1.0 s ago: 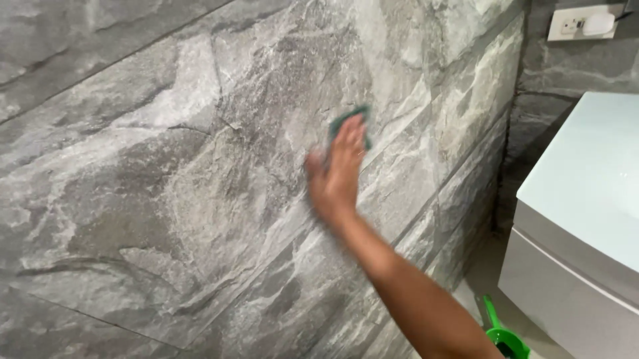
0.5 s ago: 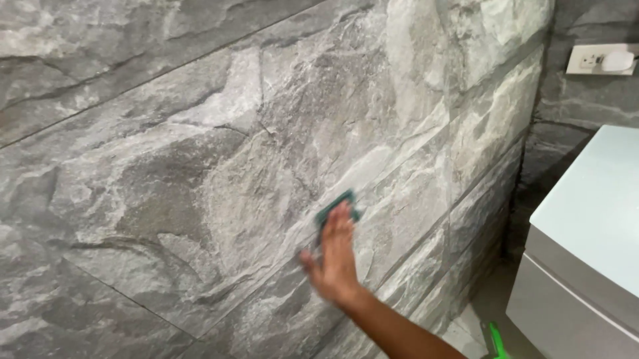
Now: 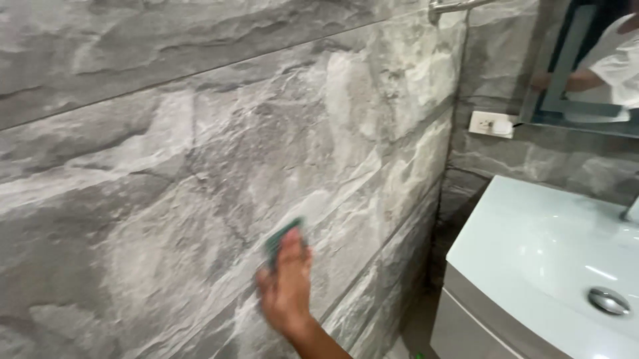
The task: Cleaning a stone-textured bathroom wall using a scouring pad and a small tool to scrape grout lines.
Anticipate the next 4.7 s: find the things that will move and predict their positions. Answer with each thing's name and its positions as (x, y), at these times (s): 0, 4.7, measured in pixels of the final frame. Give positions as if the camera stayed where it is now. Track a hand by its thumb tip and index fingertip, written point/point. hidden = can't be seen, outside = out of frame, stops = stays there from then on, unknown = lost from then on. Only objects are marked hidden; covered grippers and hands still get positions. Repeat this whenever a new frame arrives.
green scouring pad: (285, 241) outside
left hand: (246, 292)/(267, 266) outside
right hand: (248, 283)/(273, 243) outside

